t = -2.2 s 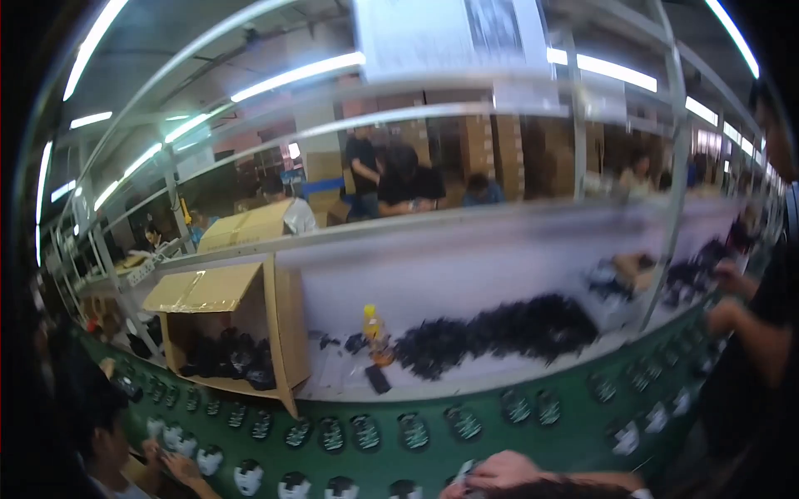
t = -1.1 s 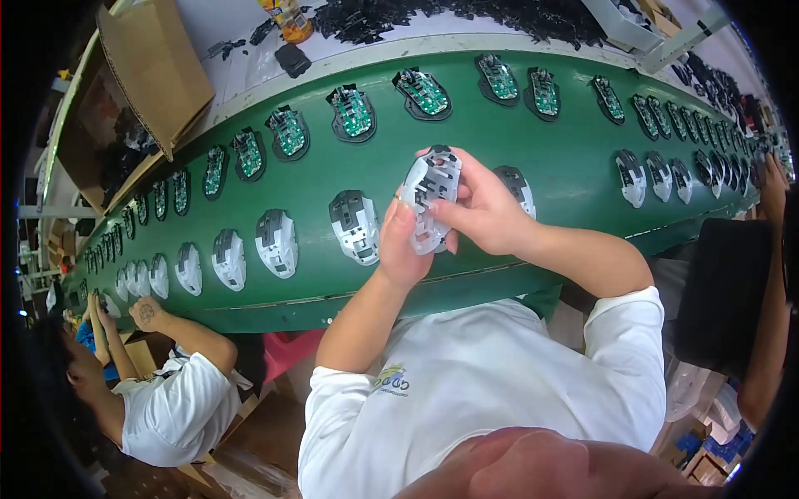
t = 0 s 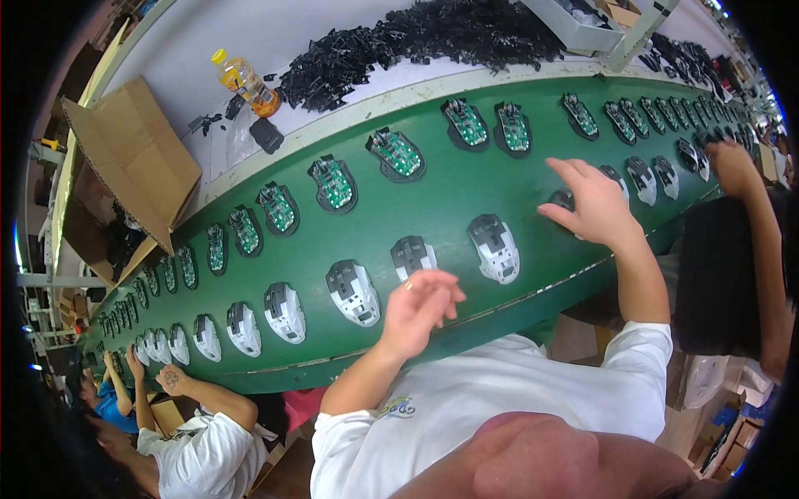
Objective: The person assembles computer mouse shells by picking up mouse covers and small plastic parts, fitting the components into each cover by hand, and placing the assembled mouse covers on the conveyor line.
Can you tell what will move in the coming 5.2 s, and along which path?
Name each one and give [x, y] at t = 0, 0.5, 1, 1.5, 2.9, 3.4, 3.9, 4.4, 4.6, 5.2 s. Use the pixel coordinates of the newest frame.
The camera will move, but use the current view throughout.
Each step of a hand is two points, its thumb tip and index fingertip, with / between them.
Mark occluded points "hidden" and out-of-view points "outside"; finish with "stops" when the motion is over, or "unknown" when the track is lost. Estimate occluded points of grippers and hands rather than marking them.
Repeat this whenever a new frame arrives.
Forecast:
white and black mouse cover: [568, 206] [580, 238] stops
white and black mouse cover: [494, 247] [494, 247] [494, 247] [494, 247] [494, 247] [494, 247] [494, 247] [494, 247] [506, 275] [505, 270]
small black plastic part: hidden hidden hidden hidden hidden [409, 70] [477, 155] [551, 282] [540, 282] [532, 287]
right hand: [551, 202]/[559, 157] [674, 228]/[705, 208] [713, 168]/[739, 158] unknown

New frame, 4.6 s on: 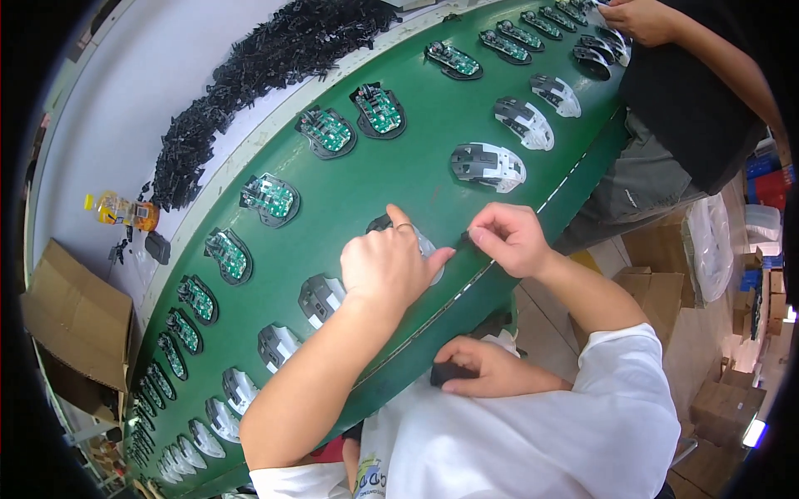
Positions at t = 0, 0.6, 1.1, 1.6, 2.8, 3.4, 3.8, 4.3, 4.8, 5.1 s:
white and black mouse cover: [409, 246] [390, 241] [358, 287] [356, 284] [368, 302] [375, 307] [372, 312] [373, 320] [362, 330] [358, 339]
small black plastic part: [467, 235] [451, 245] [358, 283] [358, 287] [366, 300] [374, 306] [372, 312] [371, 319] [362, 326] [358, 335]
left hand: [445, 251]/[389, 208] [394, 281]/[356, 215] [398, 334]/[352, 258] [395, 329]/[338, 250] [380, 344]/[381, 277] [382, 354]/[373, 277] [388, 359]/[374, 281] [392, 367]/[361, 287] [380, 364]/[361, 293] [380, 376]/[352, 300]
right hand: [475, 233]/[476, 235] [463, 244]/[457, 233] [383, 285]/[380, 277] [380, 287]/[382, 282] [401, 275]/[381, 243] [387, 322]/[358, 287] [387, 325]/[353, 299] [391, 330]/[358, 301] [376, 336]/[345, 290] [375, 347]/[340, 286]

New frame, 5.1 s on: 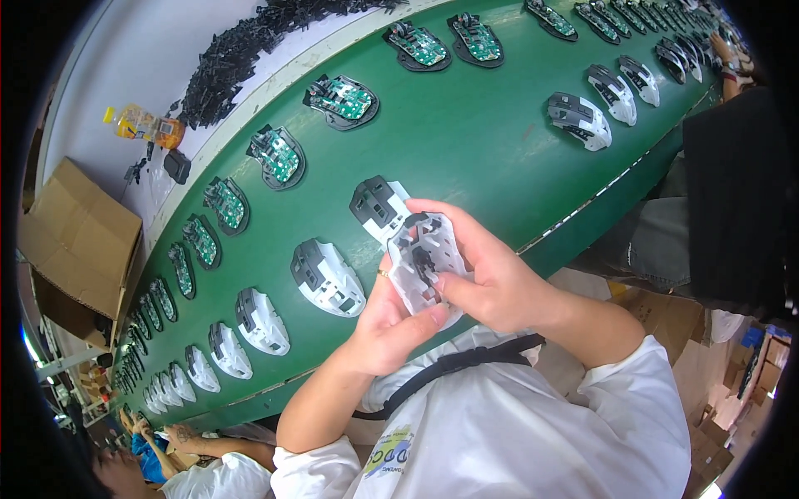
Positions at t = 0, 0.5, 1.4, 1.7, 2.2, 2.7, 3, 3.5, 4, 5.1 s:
white and black mouse cover: [427, 268] [418, 291] [270, 288] [232, 299] [251, 287] [292, 256] [301, 265] [284, 274] [300, 275] [306, 279]
small black plastic part: [423, 264] [421, 286] hidden hidden hidden hidden hidden hidden hidden hidden
small black plastic part: hidden hidden hidden hidden [234, 79] [307, 217] [309, 249] [310, 263] [314, 284] [319, 284]
left hand: [440, 315]/[416, 226] [429, 322]/[424, 244] [302, 304]/[220, 248] [261, 304]/[194, 272] [276, 296]/[216, 253] [306, 275]/[261, 210] [320, 289]/[267, 219] [326, 286]/[238, 243] [323, 296]/[257, 237] [316, 309]/[311, 294]
right hand: [442, 280]/[414, 205] [446, 311]/[412, 238] [285, 300]/[251, 245] [239, 109]/[229, 102] [239, 86]/[241, 72] [312, 215]/[295, 184] [328, 238]/[313, 228] [313, 265]/[316, 243] [325, 287]/[317, 254] [318, 304]/[294, 266]

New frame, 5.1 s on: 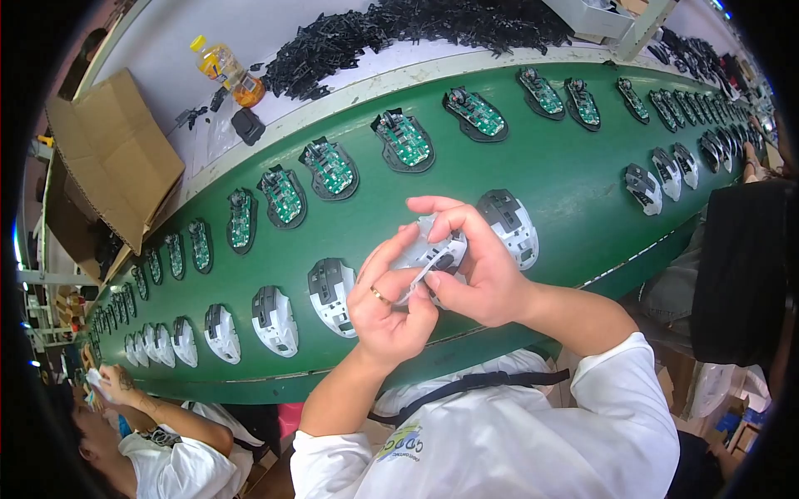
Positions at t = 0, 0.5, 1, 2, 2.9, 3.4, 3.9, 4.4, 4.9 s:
white and black mouse cover: [429, 253] [427, 257] [431, 251] [487, 227] [280, 279] [308, 246] [327, 261] [338, 246] [335, 243]
white and black mouse cover: [508, 228] [508, 228] [508, 228] [508, 228] [239, 297] [233, 304] stops
white and black mouse cover: hidden hidden hidden [344, 282] [210, 321] [199, 322] stops
white and black mouse cover: [332, 297] [332, 297] [332, 297] [332, 297] [178, 339] [185, 337] stops
white and black mouse cover: [275, 321] [275, 321] [275, 321] [275, 321] [162, 346] [171, 339] stops
white and black mouse cover: [222, 333] [222, 333] [222, 333] [222, 333] [148, 350] [159, 342] stops
left hand: [424, 286]/[426, 270] [421, 288]/[422, 268] [416, 291]/[403, 243] [424, 313]/[408, 261] [229, 326]/[199, 302] [249, 316]/[241, 287] [331, 270]/[328, 217] [354, 262]/[323, 212] [351, 257]/[317, 217]
right hand: [434, 280]/[430, 235] [434, 282]/[423, 200] [432, 277]/[436, 191] [464, 314]/[437, 254] [264, 331]/[230, 300] [330, 288]/[307, 263] [427, 63]/[428, 62] [448, 39]/[457, 32] [454, 17]/[458, 25]

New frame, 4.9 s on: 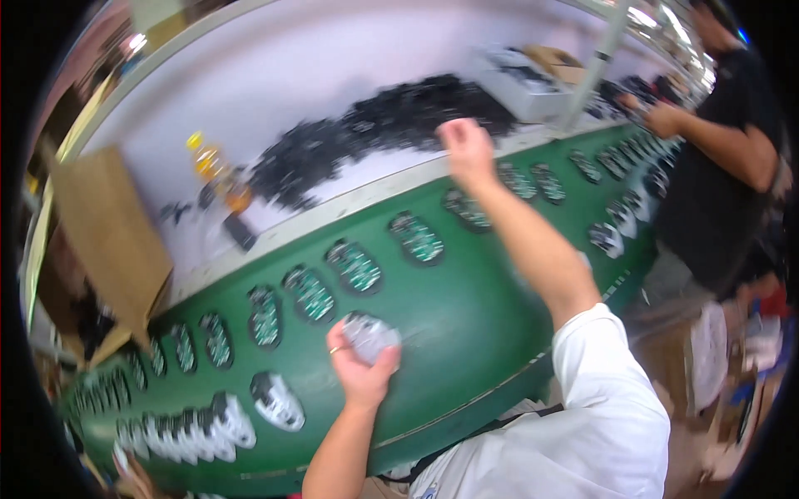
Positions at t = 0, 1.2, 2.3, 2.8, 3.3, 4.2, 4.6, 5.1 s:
white and black mouse cover: [371, 339] [407, 331] [414, 333] [413, 337] [409, 341] [364, 346] [370, 331] [358, 328]
left hand: [390, 349]/[348, 319] [421, 361]/[386, 306] [432, 364]/[396, 311] [427, 364]/[396, 312] [407, 372]/[394, 318] [382, 360]/[317, 325] [389, 337]/[340, 307] [383, 339]/[332, 305]
right hand: [439, 130]/[441, 136] [425, 337]/[424, 328] [426, 330]/[430, 326] [420, 332]/[429, 330] [420, 345]/[397, 313] [386, 360]/[369, 321] [294, 216]/[298, 204] [315, 197]/[314, 186]

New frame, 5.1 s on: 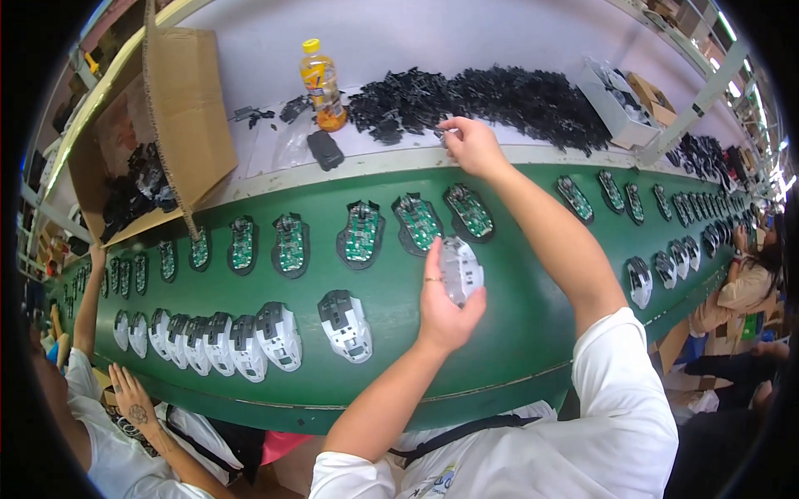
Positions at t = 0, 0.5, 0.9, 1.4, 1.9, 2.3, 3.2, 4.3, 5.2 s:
white and black mouse cover: [459, 271] [451, 279] [447, 289] [450, 292] [452, 299] [455, 300] [471, 256] [356, 327] [356, 327]
small black plastic part: [443, 135] [498, 286] [491, 293] [487, 295] [481, 307] [486, 305] hidden hidden hidden
left hand: [481, 288]/[439, 241] [494, 311]/[478, 287] [492, 312]/[483, 300] [488, 313]/[480, 307] [476, 323]/[480, 309] [474, 321]/[472, 315] [469, 321]/[448, 272] [505, 330]/[505, 324] [499, 336]/[497, 328]
right hand: [445, 138]/[444, 129] [507, 288]/[505, 279] [499, 296]/[501, 284] [491, 301]/[495, 269] [487, 314]/[479, 254] [478, 317]/[473, 268] [521, 283]/[538, 231] [413, 134]/[415, 126] [444, 120]/[444, 114]

